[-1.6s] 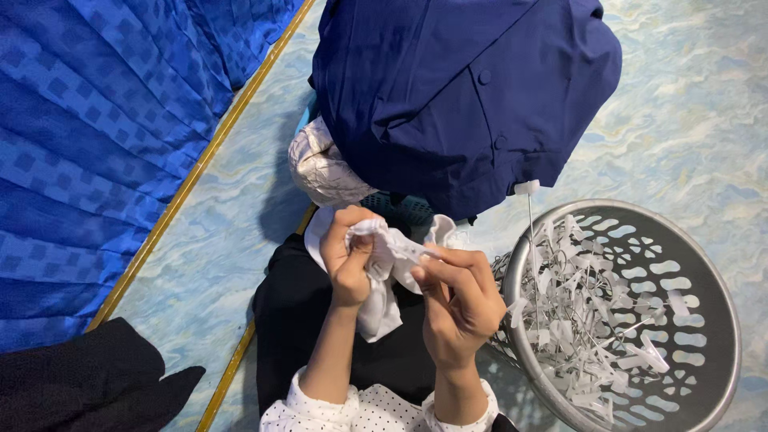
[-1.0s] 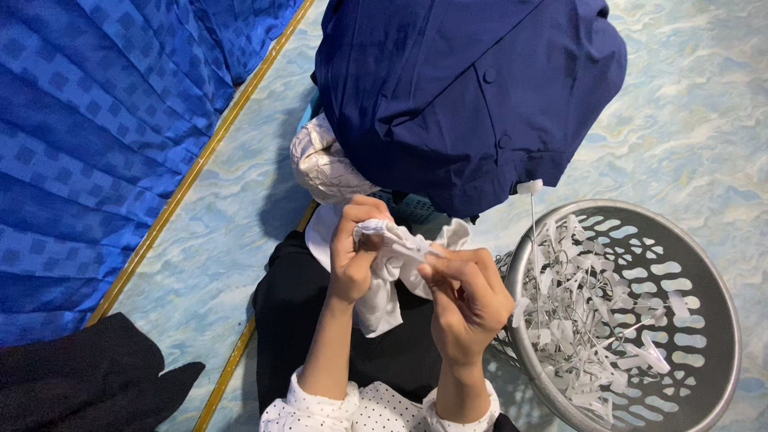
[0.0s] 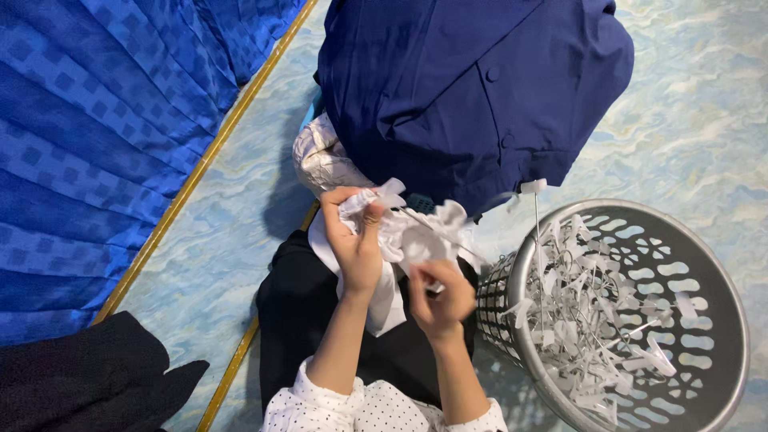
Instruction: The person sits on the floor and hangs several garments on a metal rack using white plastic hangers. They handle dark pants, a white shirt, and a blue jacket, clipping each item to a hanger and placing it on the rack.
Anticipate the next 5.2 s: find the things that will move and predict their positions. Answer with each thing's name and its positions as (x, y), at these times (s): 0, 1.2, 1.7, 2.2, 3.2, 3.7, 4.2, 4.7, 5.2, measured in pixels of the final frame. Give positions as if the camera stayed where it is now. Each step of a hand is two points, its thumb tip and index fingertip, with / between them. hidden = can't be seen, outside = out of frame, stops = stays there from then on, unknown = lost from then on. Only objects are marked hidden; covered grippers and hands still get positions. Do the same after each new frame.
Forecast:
white elastic-waist pants: (390, 252) (389, 249) (391, 250) (396, 249) (362, 249) (397, 271) (403, 280) (400, 289) (399, 291)
white clip hanger: (438, 233) (427, 229) (427, 222) (431, 215) (408, 241) (401, 226) (412, 232) (409, 232) (406, 231)
left hand: (378, 203)/(363, 195) (330, 197)/(329, 195) (320, 196)/(322, 190) (324, 194)/(329, 190) (447, 267)/(450, 221) (389, 211)/(393, 195) (402, 223)/(409, 211) (405, 224)/(413, 217) (413, 226)/(423, 209)
right hand: (415, 259)/(424, 256) (432, 240)/(451, 220) (496, 261)/(482, 240) (508, 256)/(506, 220) (455, 245)/(449, 235) (420, 235)/(431, 226) (439, 232)/(449, 230) (440, 229)/(443, 227) (436, 225)/(440, 218)

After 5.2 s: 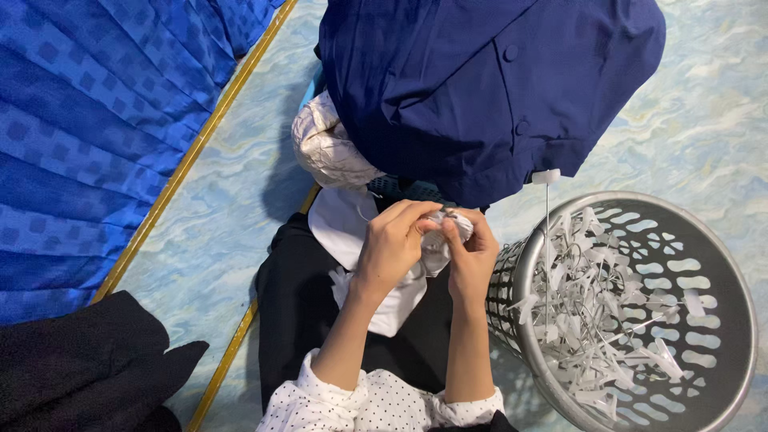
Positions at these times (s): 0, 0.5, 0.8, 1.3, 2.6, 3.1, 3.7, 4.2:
white elastic-waist pants: (406, 288) (411, 262) (412, 265) (413, 260) outside outside outside outside
white clip hanger: (414, 226) (403, 226) (400, 235) (399, 218) (165, 251) outside hidden hidden
left hand: (422, 222)/(433, 204) (411, 234)/(374, 209) (424, 251)/(412, 222) (415, 218)/(413, 220) (186, 232)/(181, 237) outside unknown
right hand: (445, 220)/(450, 213) (486, 232)/(488, 222) (497, 241)/(494, 228) (446, 222)/(487, 222) (231, 244)/(218, 220) (31, 336)/outside outside outside

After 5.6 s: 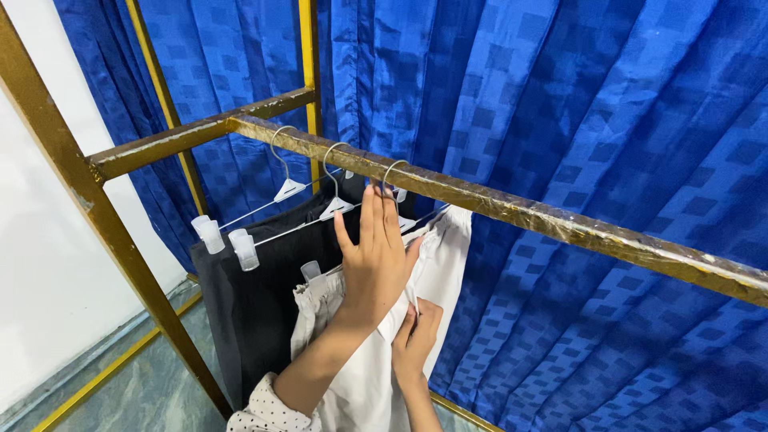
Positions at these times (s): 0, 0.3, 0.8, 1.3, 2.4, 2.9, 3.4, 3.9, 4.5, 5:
white elastic-waist pants: (378, 342) (360, 329) (366, 331) (382, 321) outside stops
left hand: (421, 236)/(385, 190) (421, 287)/(425, 251) (399, 324)/(412, 290) (398, 313)/(415, 279) outside outside unknown
right hand: (412, 308)/(414, 301) (400, 321)/(411, 308) (374, 354)/(408, 324) (359, 397)/(374, 361) outside outside outside unknown

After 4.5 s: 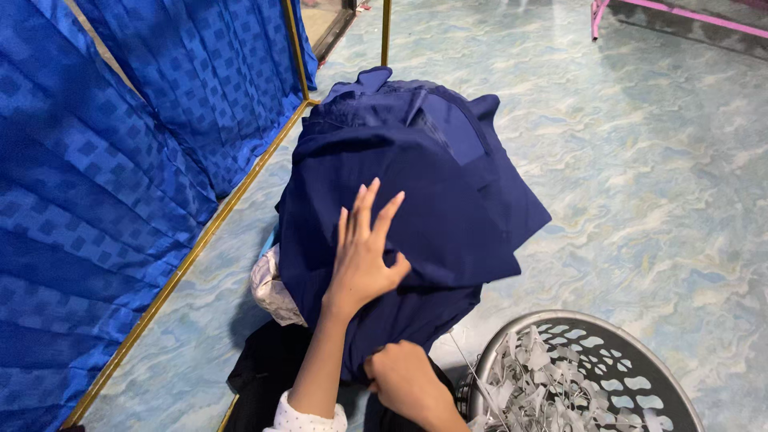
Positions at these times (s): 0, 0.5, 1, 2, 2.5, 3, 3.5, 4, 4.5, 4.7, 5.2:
navy blue buttoned garment: (402, 222) (399, 224) (389, 235) (386, 245) (383, 237) (371, 232) (337, 262) (301, 317) (308, 354) (311, 347) (308, 354)
left hand: (400, 254)/(399, 192) (395, 281)/(395, 276) (378, 243)/(362, 214) (390, 283)/(352, 213) (348, 271)/(339, 270) (380, 253)/(353, 215) (377, 250)/(385, 226) (385, 282)/(381, 262) (383, 352)/(380, 327) (386, 388)/(374, 337) (371, 371)/(365, 362)
right hand: (376, 390)/(379, 381) (421, 278)/(439, 257) (424, 277)/(435, 249) (388, 347)/(369, 329) (412, 294)/(427, 267) (405, 304)/(389, 287) (396, 338)/(392, 324) (398, 312)/(398, 303) (388, 338)/(395, 320) (382, 347)/(389, 326) (380, 353)/(387, 336)

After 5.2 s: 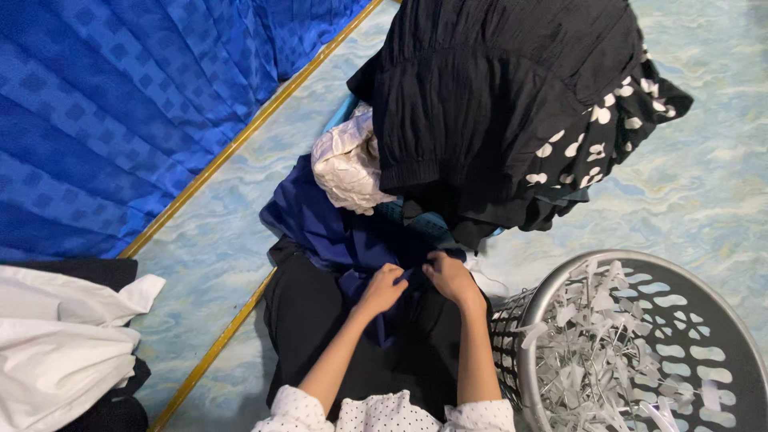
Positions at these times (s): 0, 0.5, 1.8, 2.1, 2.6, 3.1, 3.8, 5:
navy blue buttoned garment: (354, 250) (346, 269) (365, 267) (377, 271) (377, 263) (367, 279) (368, 285) (450, 285)
left hand: (408, 281)/(403, 272) (391, 280)/(388, 279) (377, 304)/(390, 279) (389, 313)/(387, 243) (360, 246)/(356, 231) (386, 233)/(359, 210) (398, 325)/(427, 295) (518, 270)/(503, 243)
right hand: (423, 266)/(431, 254) (397, 289)/(391, 266) (427, 277)/(446, 275) (449, 283)/(462, 285) (452, 310)/(451, 273) (416, 299)/(443, 245) (442, 329)/(438, 312) (503, 336)/(511, 306)

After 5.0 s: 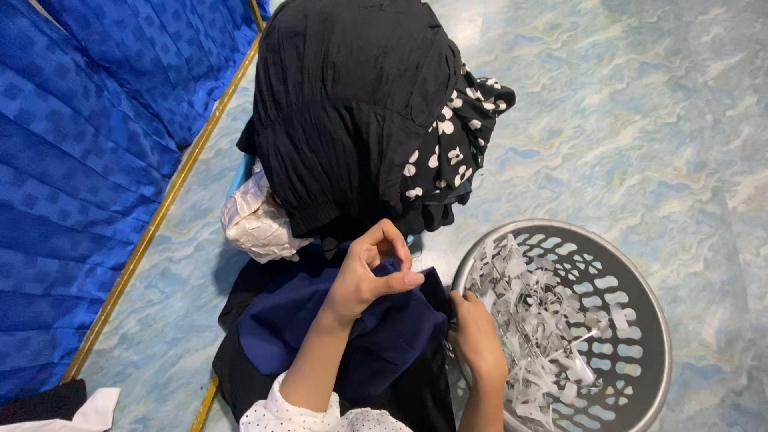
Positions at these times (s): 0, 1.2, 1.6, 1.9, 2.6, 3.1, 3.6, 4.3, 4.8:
navy blue buttoned garment: (342, 330) (352, 324) (359, 328) (362, 321) (383, 311) (383, 311) (369, 317) (366, 322) (359, 320)
white clip hanger: hidden hidden (470, 277) (482, 284) (494, 307) (484, 291) (477, 285) (481, 299) (489, 303)
left hand: (418, 281)/(400, 258) (442, 321)/(439, 283) (443, 319)/(444, 285) (449, 318)/(455, 283) (486, 316)/(499, 308) (473, 278)/(477, 298) (461, 264)/(477, 274) (475, 294)/(473, 308) (480, 298)/(492, 302)
right hand: (453, 330)/(451, 298) (469, 262)/(469, 253) (454, 264)/(453, 249) (468, 273)/(464, 258) (452, 292)/(446, 267) (453, 297)/(476, 276) (461, 311)/(468, 300) (465, 311)/(468, 321) (461, 321)/(468, 328)

